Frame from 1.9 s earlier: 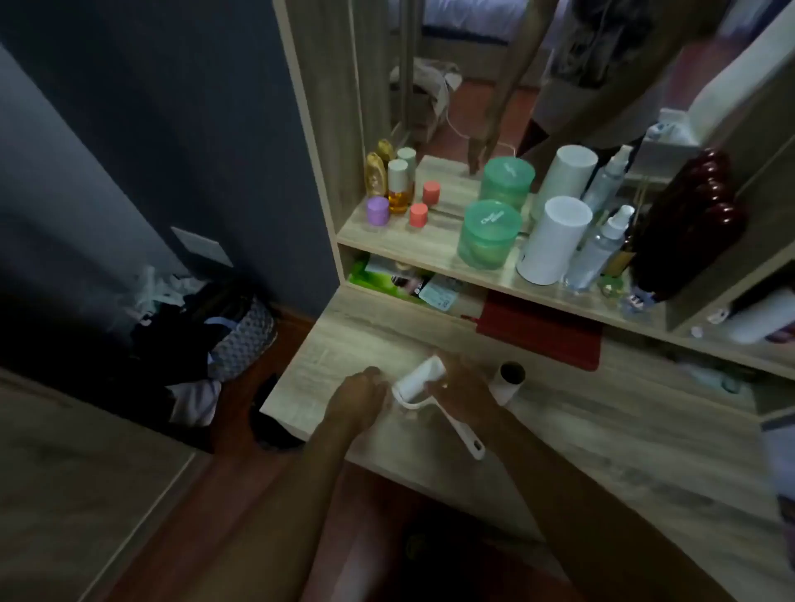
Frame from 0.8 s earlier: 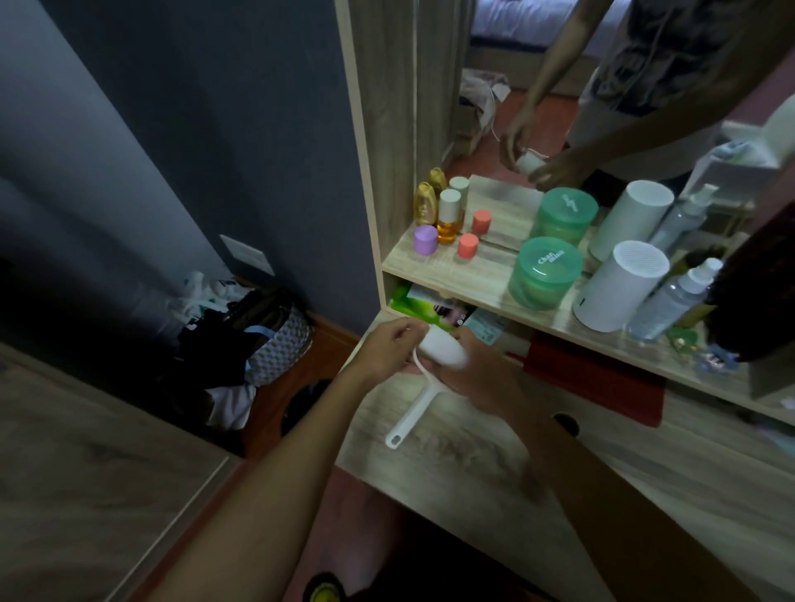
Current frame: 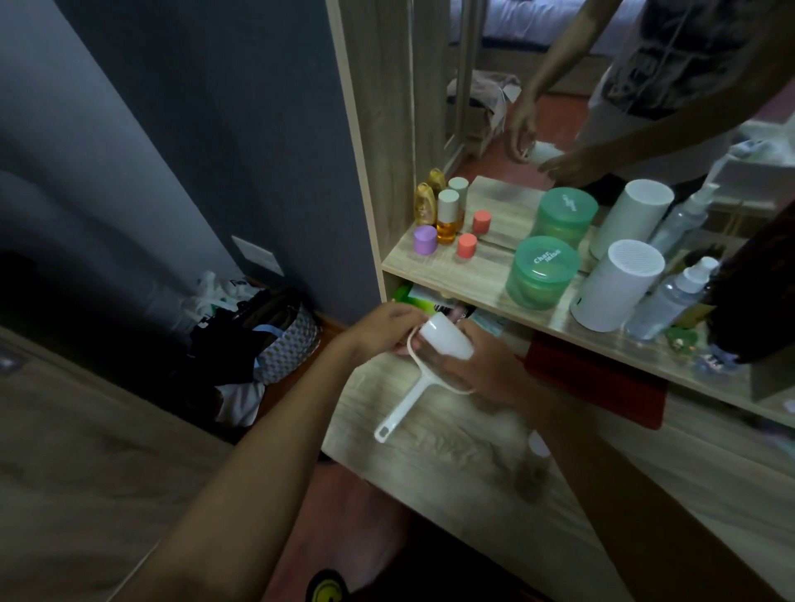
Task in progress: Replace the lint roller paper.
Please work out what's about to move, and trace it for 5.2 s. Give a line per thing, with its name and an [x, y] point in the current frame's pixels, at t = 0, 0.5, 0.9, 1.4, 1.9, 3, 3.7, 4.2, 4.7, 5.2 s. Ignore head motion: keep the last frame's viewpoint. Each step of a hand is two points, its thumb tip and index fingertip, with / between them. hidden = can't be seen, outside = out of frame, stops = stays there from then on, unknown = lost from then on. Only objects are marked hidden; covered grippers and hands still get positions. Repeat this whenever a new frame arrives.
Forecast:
white lint roller handle: [420, 387] [401, 364] stops
white lint paper roll: [446, 338] [445, 341] [442, 338] [444, 334] [444, 351] [484, 353] [446, 354] [452, 371] [428, 377] [390, 386]
small white end cap: hidden hidden hidden hidden hidden hidden [395, 376] [382, 404] [381, 408] [380, 412]
small white end cap: hidden hidden hidden hidden hidden [498, 326] [479, 348] [486, 361] hidden hidden
left hand: [422, 318]/[432, 328] [423, 296]/[426, 319] [419, 327]/[427, 330] [428, 321]/[433, 323] [430, 307]/[440, 334] [402, 344]/[376, 352] [381, 350]/[406, 367] [390, 388]/[382, 394] [377, 345]/[392, 357] [383, 363]/[375, 386]
right hand: [428, 353]/[451, 337] [428, 335]/[433, 319] [428, 335]/[436, 310] [426, 342]/[440, 316] [412, 333]/[438, 317] [489, 321]/[498, 325] [460, 341]/[468, 341] [466, 354]/[467, 356] [445, 362]/[452, 369] [415, 372]/[409, 378]

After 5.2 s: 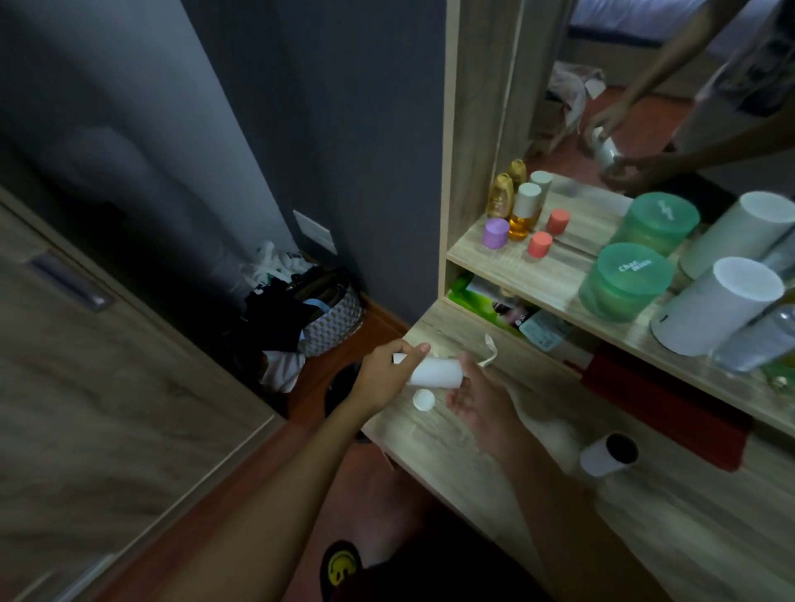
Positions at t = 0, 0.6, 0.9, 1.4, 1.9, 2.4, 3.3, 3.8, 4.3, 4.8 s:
white lint paper roll: [430, 371] [420, 370] [419, 360] [418, 360] [397, 352] [361, 353] [167, 367] [280, 386] [333, 394] [345, 389]
small white end cap: hidden hidden hidden [449, 379] [440, 405] [435, 413] stops
left hand: [426, 347]/[414, 369] [418, 347]/[408, 360] [419, 336]/[407, 349] [416, 336]/[406, 350] [383, 333]/[384, 347] [354, 340]/[357, 350] [186, 373]/[195, 374] unknown
right hand: [457, 361]/[449, 366] [446, 362]/[429, 370] [443, 354]/[431, 363] [449, 370]/[443, 366] [441, 409]/[435, 397] [430, 402]/[434, 386] [231, 383]/[260, 363] [293, 386]/[311, 379] [345, 395]/[364, 393] [357, 399]/[373, 393]

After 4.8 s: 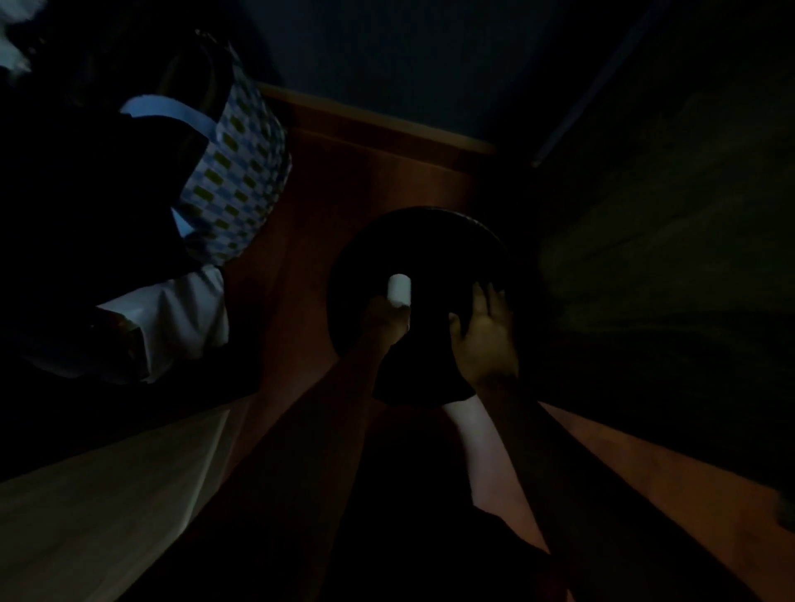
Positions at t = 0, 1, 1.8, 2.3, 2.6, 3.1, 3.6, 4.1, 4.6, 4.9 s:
white lint paper roll: [399, 294] [421, 325] stops

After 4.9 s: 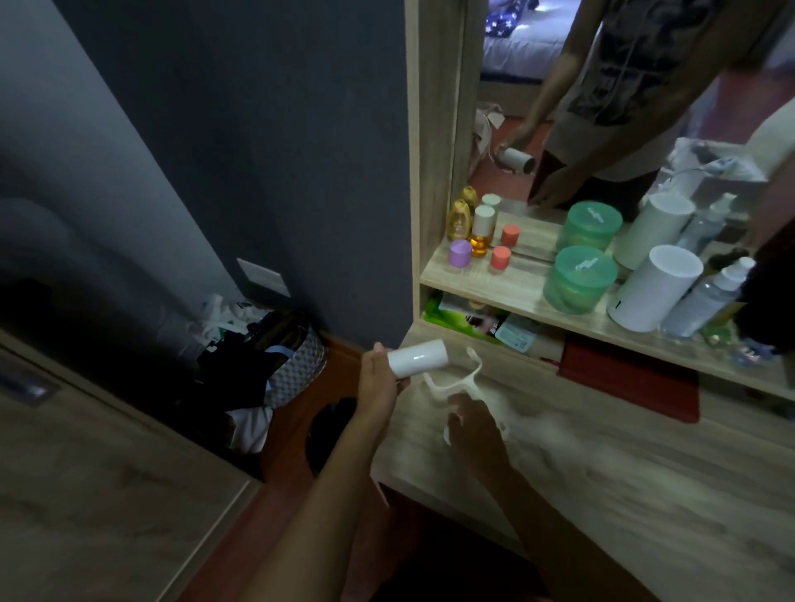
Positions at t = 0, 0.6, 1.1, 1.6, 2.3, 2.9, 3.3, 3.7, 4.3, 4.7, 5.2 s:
white lint roller handle: [470, 386] [470, 386] [470, 386] [470, 386] [470, 386] [478, 376] [514, 344] [527, 332] [522, 329] [520, 320] [521, 353]
white lint paper roll: [417, 359] [412, 388] [424, 367] [422, 352] [413, 360] [402, 339] [466, 318] [477, 306] [481, 301] [472, 294] [485, 323]
small white end cap: [448, 434] [470, 421] [462, 356] [459, 345] [436, 342] [413, 321] [471, 296] [478, 279] [480, 270] [470, 264] [482, 296]
left hand: [380, 345]/[394, 353] [381, 376]/[392, 379] [403, 362]/[409, 366] [402, 348]/[402, 351] [433, 355]/[430, 333] [399, 319]/[403, 333] [454, 295]/[466, 308] [464, 287]/[474, 280] [466, 281]/[480, 269] [457, 273]/[468, 265] [475, 299]/[478, 293]
right hand: [451, 416]/[449, 397] [457, 420]/[466, 424] [463, 358]/[459, 342] [451, 350]/[454, 333] [450, 340]/[440, 341] [475, 394]/[474, 360] [497, 365]/[500, 331] [501, 353]/[519, 319] [493, 352]/[514, 306] [490, 349]/[511, 297] [502, 326]/[519, 283]

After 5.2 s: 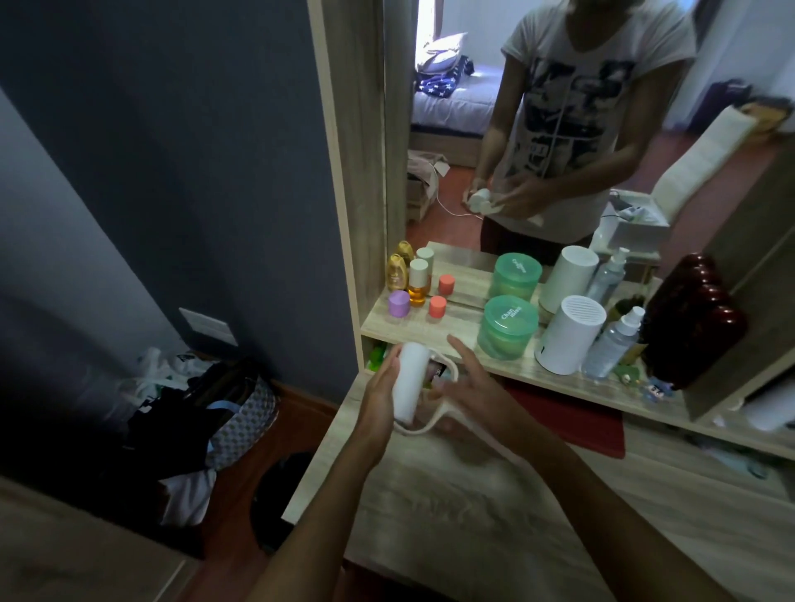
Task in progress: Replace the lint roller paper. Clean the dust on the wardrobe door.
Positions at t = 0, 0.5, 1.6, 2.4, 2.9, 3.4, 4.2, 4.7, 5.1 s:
white lint roller handle: [450, 407] [468, 403] [465, 421] [442, 383] [210, 386] outside outside outside outside
white lint paper roll: [409, 382] [427, 382] [426, 405] [410, 356] [219, 338] outside outside outside outside
small white end cap: [415, 350] [438, 348] [437, 367] hidden hidden hidden hidden hidden hidden
wooden sliding wardrobe door: [68, 552] [68, 552] [68, 552] [68, 552] [68, 552] [68, 552] outside outside hidden
left hand: [405, 355]/[410, 347] [429, 354]/[422, 334] [439, 366]/[445, 368] [392, 346]/[400, 343] [110, 441]/[87, 409] outside outside outside outside
right hand: [427, 383]/[445, 337] [471, 348]/[461, 369] [456, 346]/[436, 379] [419, 389]/[438, 416] [242, 394]/[245, 385] outside outside outside outside

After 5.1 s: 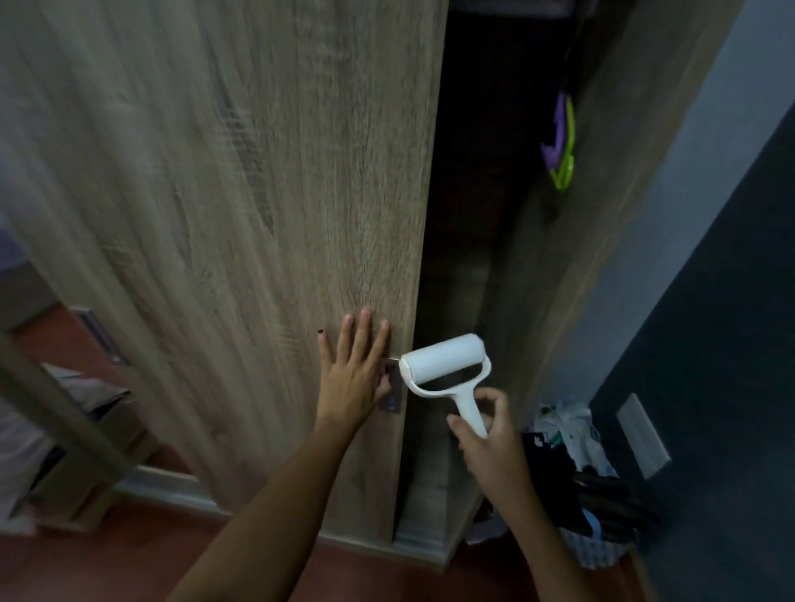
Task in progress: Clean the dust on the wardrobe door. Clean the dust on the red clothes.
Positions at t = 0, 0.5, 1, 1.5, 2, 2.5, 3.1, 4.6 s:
white lint roller handle: [466, 401] [356, 371] [298, 367] [281, 358] [268, 330] [405, 255] [354, 185] [319, 330]
white lint paper roll: [443, 359] [344, 345] [280, 345] [263, 336] [247, 297] [387, 217] [332, 144] [305, 309]
small white end cap: [406, 370] [312, 354] [249, 358] [231, 350] [213, 311] [362, 219] [300, 145] hidden
wooden sliding wardrobe door: [242, 267] [52, 226] outside outside outside stops
red polo shirt: hidden [355, 229] [355, 229] [355, 229] [355, 229] [355, 229] [309, 229] [304, 205]
left hand: [391, 375]/[378, 318] [301, 315]/[253, 263] [221, 310]/[169, 254] [182, 307]/[123, 257] [177, 281]/[112, 241] [313, 247]/[281, 227] [205, 244]/[209, 265] [186, 233]/[187, 256]
right hand: [451, 418]/[465, 401] [349, 382]/[352, 373] [290, 386]/[295, 379] [274, 374]/[279, 367] [260, 351]/[257, 332] [396, 263]/[388, 264] [347, 192]/[343, 193] [314, 338]/[319, 333]

